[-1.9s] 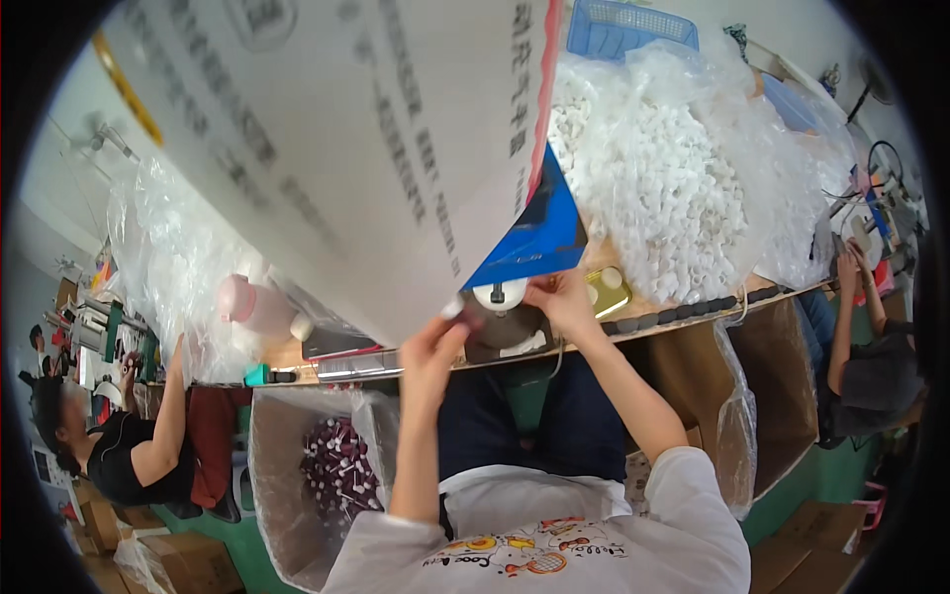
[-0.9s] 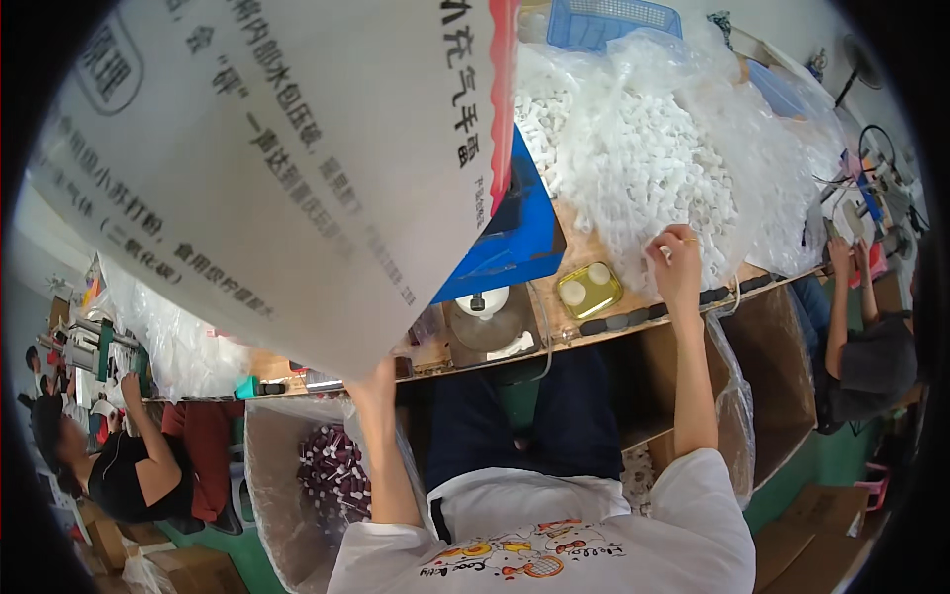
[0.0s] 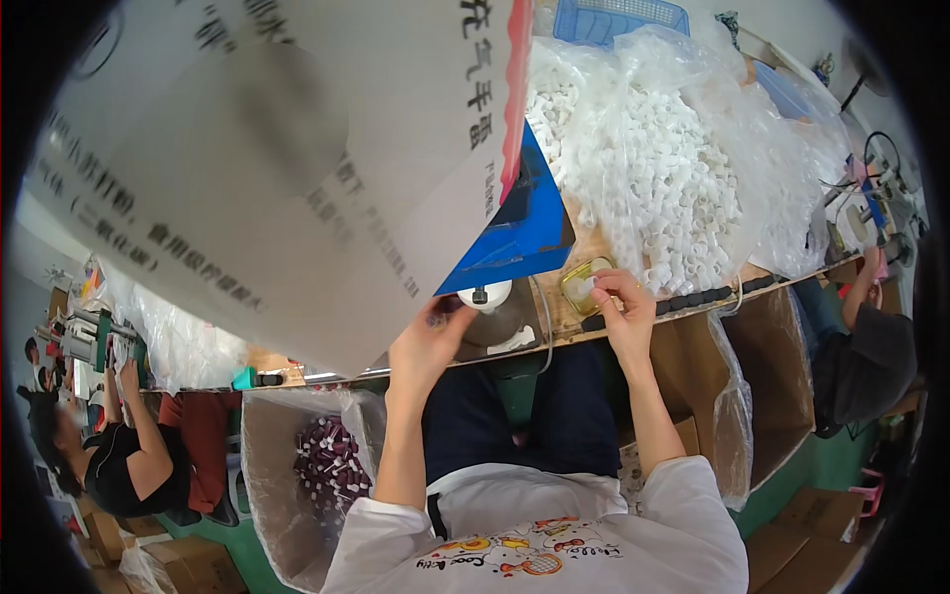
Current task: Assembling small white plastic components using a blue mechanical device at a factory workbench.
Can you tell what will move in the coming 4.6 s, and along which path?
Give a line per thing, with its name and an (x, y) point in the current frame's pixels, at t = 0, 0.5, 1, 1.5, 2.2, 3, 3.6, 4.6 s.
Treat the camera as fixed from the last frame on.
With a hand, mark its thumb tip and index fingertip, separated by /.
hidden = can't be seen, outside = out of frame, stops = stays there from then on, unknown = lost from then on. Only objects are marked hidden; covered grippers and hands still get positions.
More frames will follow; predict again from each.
purple plastic tube: (442, 309) (470, 319) (472, 327) (471, 325) (455, 323) hidden hidden hidden
left hand: (475, 313)/(454, 290) (496, 312)/(484, 298) (485, 317)/(478, 299) (490, 325)/(475, 300) (471, 316)/(458, 298) (387, 292)/(381, 285) (501, 311)/(480, 304) (483, 311)/(475, 297)
right hand: (592, 291)/(595, 286) (519, 299)/(516, 276) (492, 311)/(490, 298) (524, 220)/(538, 214) (499, 286)/(498, 268) (643, 273)/(647, 272) (655, 278)/(655, 269) (495, 305)/(486, 290)

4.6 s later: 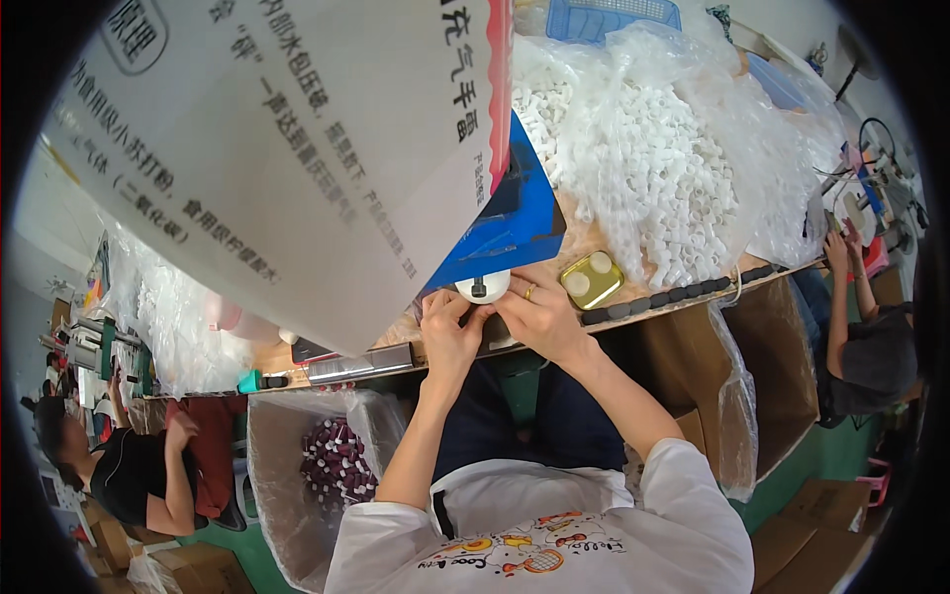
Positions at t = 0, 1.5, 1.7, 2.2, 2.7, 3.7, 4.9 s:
purple plastic tube: hidden hidden hidden (405, 299) (435, 301) (428, 324) (444, 343)
left hand: (486, 307)/(478, 293) (357, 431)/(343, 421) (357, 356)/(349, 341) (415, 302)/(403, 283) (469, 292)/(454, 272) (434, 329)/(424, 309) (465, 352)/(448, 328)
right hand: (497, 300)/(489, 285) (490, 297)/(488, 283) (492, 308)/(485, 295) (555, 259)/(556, 250) (615, 248)/(619, 241) (660, 437)/(668, 420) (489, 306)/(489, 290)

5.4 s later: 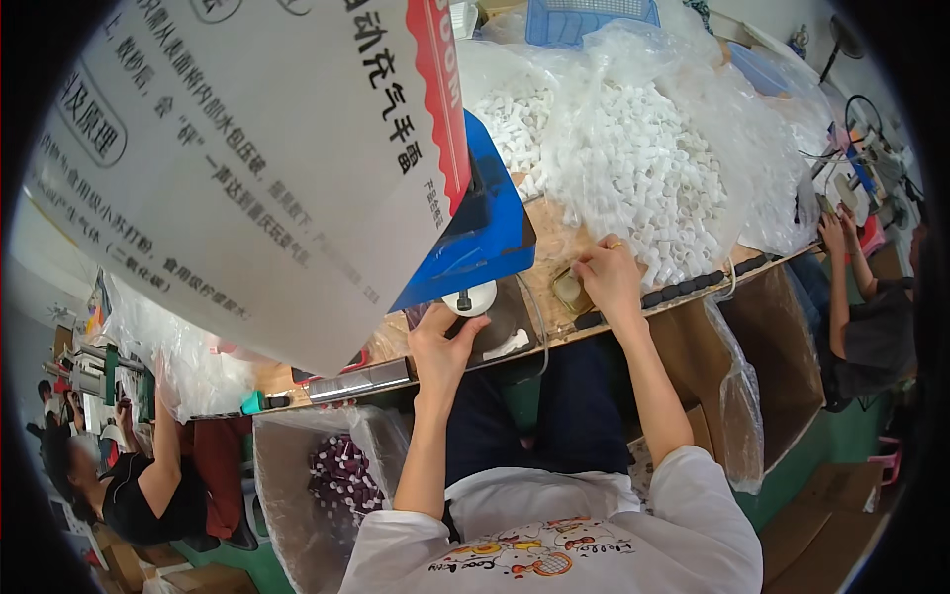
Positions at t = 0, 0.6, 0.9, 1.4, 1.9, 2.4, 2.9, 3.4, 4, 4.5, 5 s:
purple plastic tube: hidden hidden hidden hidden hidden hidden (415, 346) (416, 353) (408, 349) (436, 354) (433, 358)
small white plastic cap: hidden hidden hidden hidden hidden hidden hidden hidden hidden (503, 302) (479, 315)
left hand: (485, 319)/(472, 304) (492, 316)/(479, 313) (488, 322)/(473, 306) (484, 315)/(470, 299) (362, 419)/(336, 400) (426, 324)/(409, 316) (426, 347)/(414, 333) (427, 347)/(414, 340) (425, 340)/(405, 325) (452, 353)/(424, 328) (451, 360)/(434, 341)
right hand: (583, 263)/(588, 260) (501, 301)/(495, 285) (497, 311)/(481, 299) (647, 233)/(649, 221) (526, 188)/(526, 189) (511, 193)/(513, 189) (521, 185)/(515, 181) (444, 193)/(441, 177) (521, 214)/(514, 205) (513, 308)/(501, 285) (478, 315)/(477, 300)

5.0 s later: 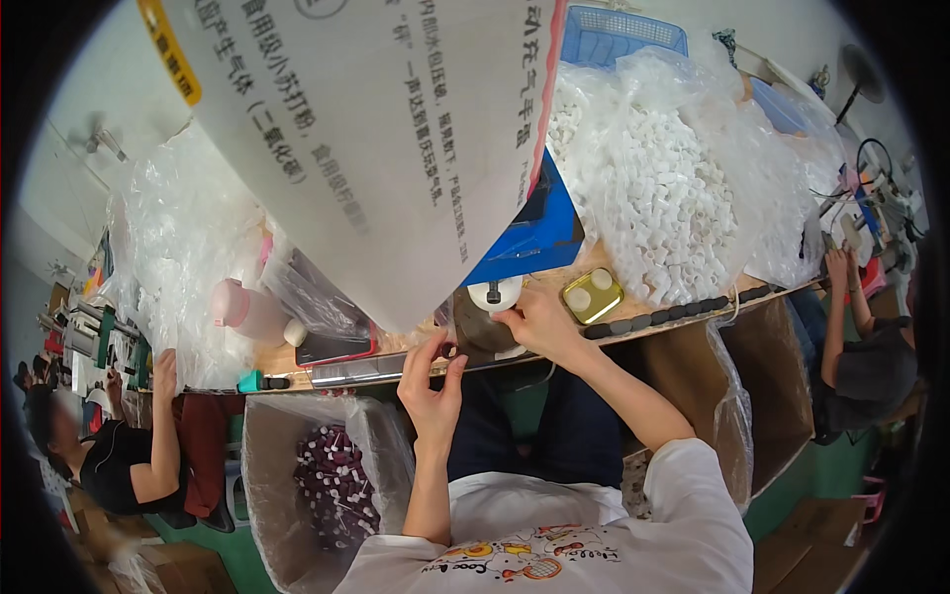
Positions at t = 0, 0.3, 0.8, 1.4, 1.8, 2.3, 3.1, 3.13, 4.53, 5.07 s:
purple plastic tube: (445, 352) (456, 331) (463, 325) (472, 318) (476, 325) (477, 324) hidden hidden hidden hidden
left hand: (463, 355)/(448, 335) (467, 341)/(452, 319) (500, 321)/(491, 300) (500, 315)/(485, 300) (502, 318)/(490, 303) (499, 319)/(489, 301) (502, 315)/(491, 297) (499, 314)/(489, 296) (481, 301)/(472, 289) (499, 319)/(493, 299)
right hand: (494, 314)/(494, 299) (501, 307)/(497, 292) (653, 273)/(652, 260) (651, 273)/(650, 267) (586, 298)/(584, 292) (510, 309)/(496, 301) (547, 258)/(549, 249) (545, 260)/(546, 250) (553, 283)/(553, 270) (645, 294)/(647, 291)

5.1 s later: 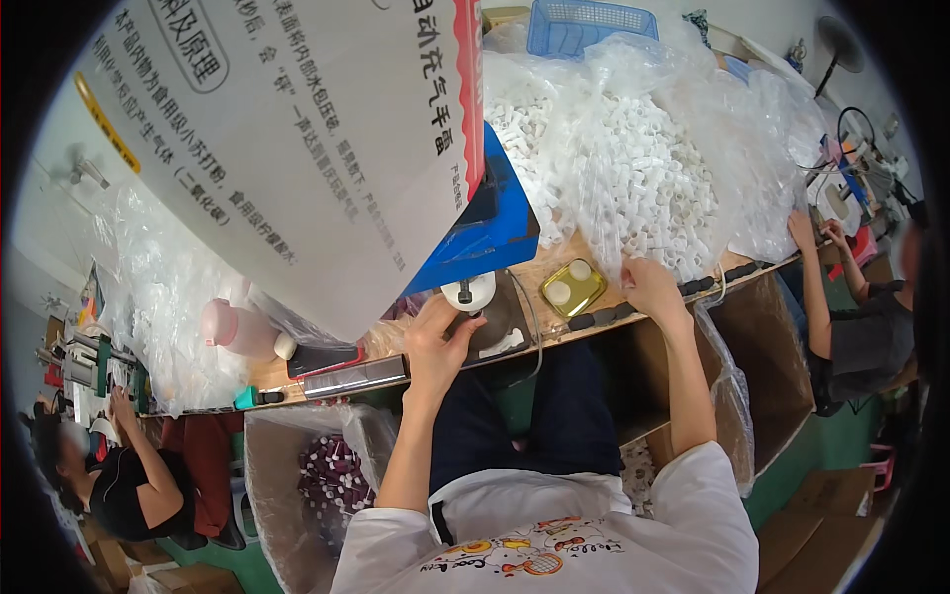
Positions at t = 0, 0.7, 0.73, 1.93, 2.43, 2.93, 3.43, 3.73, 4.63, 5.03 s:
purple plastic tube: hidden hidden hidden hidden (394, 304) (419, 313) (463, 327) (463, 328) hidden hidden
left hand: (479, 319)/(472, 299) (477, 317)/(470, 305) (478, 316)/(471, 305) (478, 323)/(469, 303) (377, 326)/(374, 310) (448, 301)/(437, 284) (484, 317)/(472, 309) (482, 314)/(468, 304) (480, 321)/(466, 302) (426, 319)/(425, 312)
right hand: (628, 281)/(629, 278) (517, 293)/(514, 280) (504, 297)/(498, 284) (528, 240)/(538, 240) (478, 305)/(474, 290) (538, 294)/(534, 276) (631, 268)/(632, 263) (561, 281)/(560, 278) (561, 224)/(556, 212) (519, 273)/(514, 266)

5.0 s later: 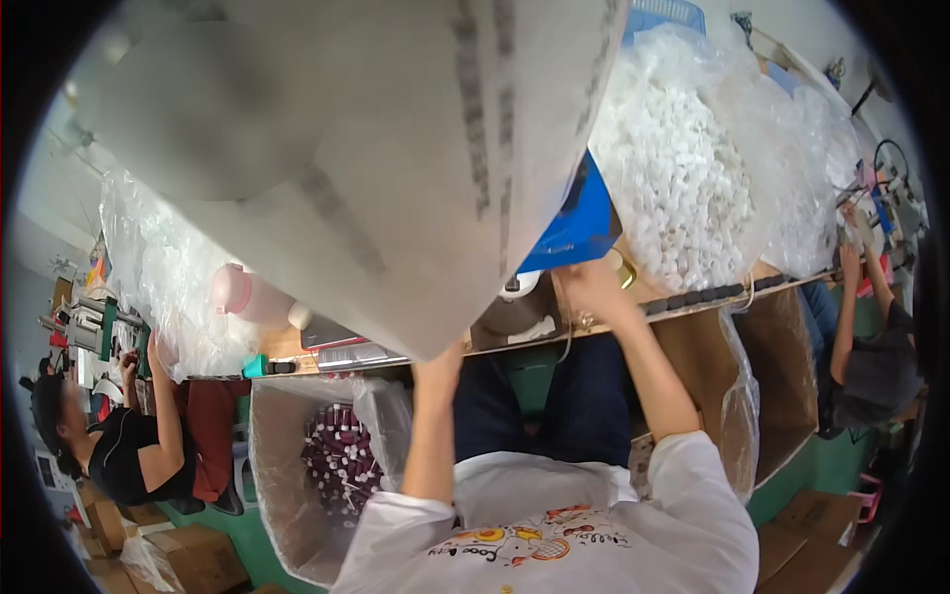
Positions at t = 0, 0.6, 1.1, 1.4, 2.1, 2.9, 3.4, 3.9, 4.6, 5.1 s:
purple plastic tube: hidden hidden (485, 301) (491, 308) (481, 305) (493, 308) (481, 316) (444, 369) hidden hidden
left hand: (456, 296)/(454, 288) (400, 271)/(382, 269) (504, 294)/(497, 277) (513, 301)/(502, 288) (510, 299)/(503, 283) (506, 299)/(501, 286) (506, 316)/(483, 282) (450, 389)/(439, 370) (419, 260)/(407, 255) (506, 292)/(492, 281)
right hand: (556, 257)/(551, 250) (550, 277)/(547, 254) (661, 238)/(662, 223) (659, 226)/(655, 212) (660, 230)/(657, 222) (523, 292)/(514, 278) (575, 220)/(579, 215) (566, 235)/(567, 219) (506, 294)/(504, 285) (664, 239)/(670, 236)

